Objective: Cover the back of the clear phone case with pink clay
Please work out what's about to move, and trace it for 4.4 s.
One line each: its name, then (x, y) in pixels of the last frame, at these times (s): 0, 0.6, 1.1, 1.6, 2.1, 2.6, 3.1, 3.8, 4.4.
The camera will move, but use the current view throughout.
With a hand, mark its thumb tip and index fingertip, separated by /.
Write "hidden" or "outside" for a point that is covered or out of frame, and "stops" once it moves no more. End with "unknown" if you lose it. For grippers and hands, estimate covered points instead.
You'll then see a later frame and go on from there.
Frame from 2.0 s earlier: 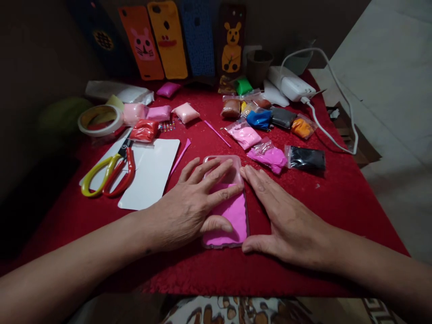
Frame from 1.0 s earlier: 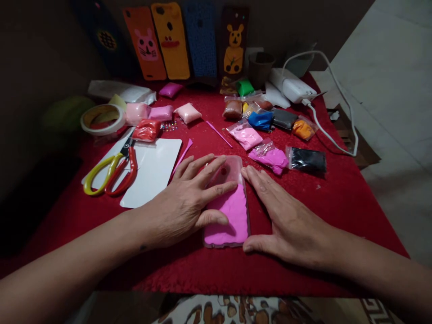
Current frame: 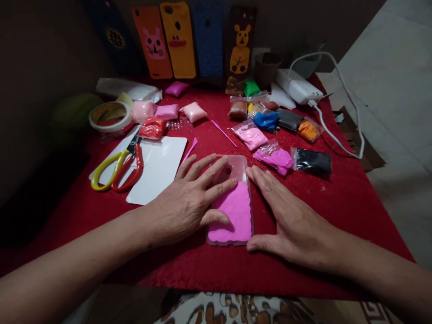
left hand: (230, 227)/(238, 181) (227, 248)/(237, 196) (230, 244)/(238, 191) (227, 271)/(235, 207) (226, 252)/(230, 196) (235, 259)/(236, 199) (226, 245)/(228, 191) (229, 242)/(224, 184) (232, 246)/(231, 188)

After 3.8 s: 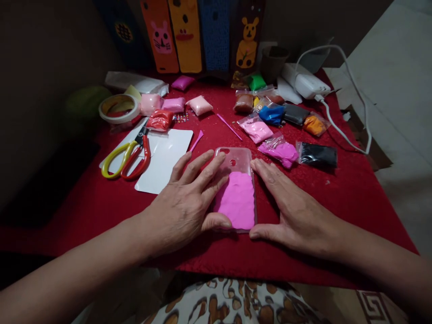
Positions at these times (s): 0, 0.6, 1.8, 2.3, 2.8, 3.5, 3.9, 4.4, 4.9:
left hand: (233, 229)/(229, 175) (236, 232)/(236, 179) (227, 265)/(232, 199) (222, 256)/(224, 196) (218, 264)/(221, 202) (218, 259)/(224, 198) (226, 247)/(224, 193) (221, 258)/(229, 199) (227, 260)/(232, 202)
right hand: (249, 229)/(253, 163) (248, 230)/(253, 165) (249, 228)/(252, 164) (249, 227)/(251, 164) (250, 229)/(250, 164) (244, 234)/(238, 165) stops

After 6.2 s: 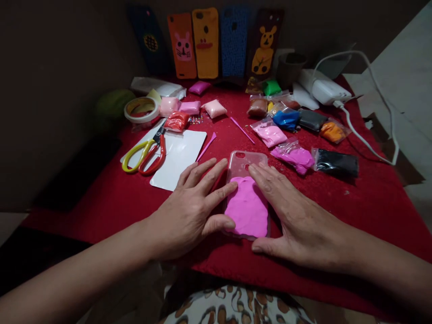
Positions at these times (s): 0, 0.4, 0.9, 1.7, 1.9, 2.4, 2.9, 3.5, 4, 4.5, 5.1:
left hand: (233, 226)/(237, 186) (239, 232)/(242, 182) (234, 228)/(243, 182) (242, 226)/(247, 179) (241, 218)/(247, 177) (235, 227)/(243, 186) (245, 223)/(251, 181) (232, 222)/(236, 177) (234, 227)/(242, 184) (236, 228)/(242, 190) (236, 224)/(241, 181)

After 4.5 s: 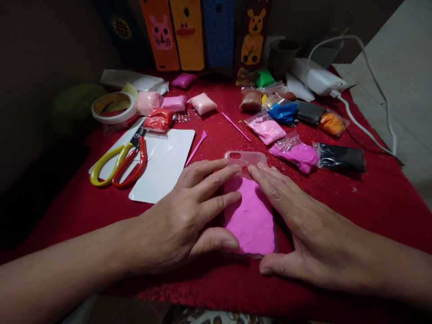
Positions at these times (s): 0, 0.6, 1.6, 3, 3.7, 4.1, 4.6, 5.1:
left hand: (240, 250)/(241, 197) (239, 242)/(239, 187) (229, 228)/(236, 181) (211, 221)/(224, 193) (213, 228)/(224, 206) (217, 236)/(226, 214) (212, 204)/(225, 184) (208, 202)/(222, 193)

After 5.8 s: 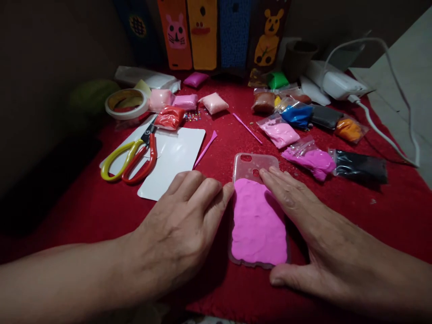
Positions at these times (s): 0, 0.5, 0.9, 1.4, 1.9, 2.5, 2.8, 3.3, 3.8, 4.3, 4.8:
left hand: (221, 211)/(235, 190) (224, 208)/(239, 187) (219, 200)/(239, 184) (235, 197)/(241, 187) (235, 192)/(244, 178) (234, 189)/(244, 180) (238, 191)/(247, 183) (248, 196)/(254, 184) (240, 194)/(252, 182) (248, 197)/(260, 181) (240, 189)/(259, 178)
right hand: (271, 262)/(265, 180) (270, 257)/(264, 179) (271, 259)/(265, 179) (270, 260)/(267, 176) (270, 264)/(268, 176) stops

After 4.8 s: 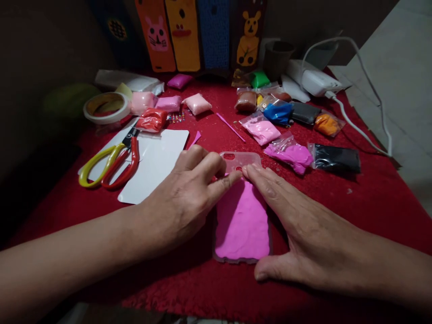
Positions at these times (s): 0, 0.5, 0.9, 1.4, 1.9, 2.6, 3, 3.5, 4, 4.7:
left hand: (221, 187)/(240, 175) (219, 184)/(236, 177) (227, 191)/(236, 178) (228, 192)/(240, 180) (228, 191)/(241, 179) (229, 192)/(249, 181) (235, 196)/(247, 182) (235, 196)/(251, 182) (234, 193)/(244, 182) (228, 189)/(254, 176)
right hand: (254, 262)/(248, 170) (256, 262)/(248, 170) (256, 262)/(249, 170) (255, 264)/(248, 166) (254, 266)/(250, 165) (257, 261)/(258, 156) (257, 266)/(254, 163) stops

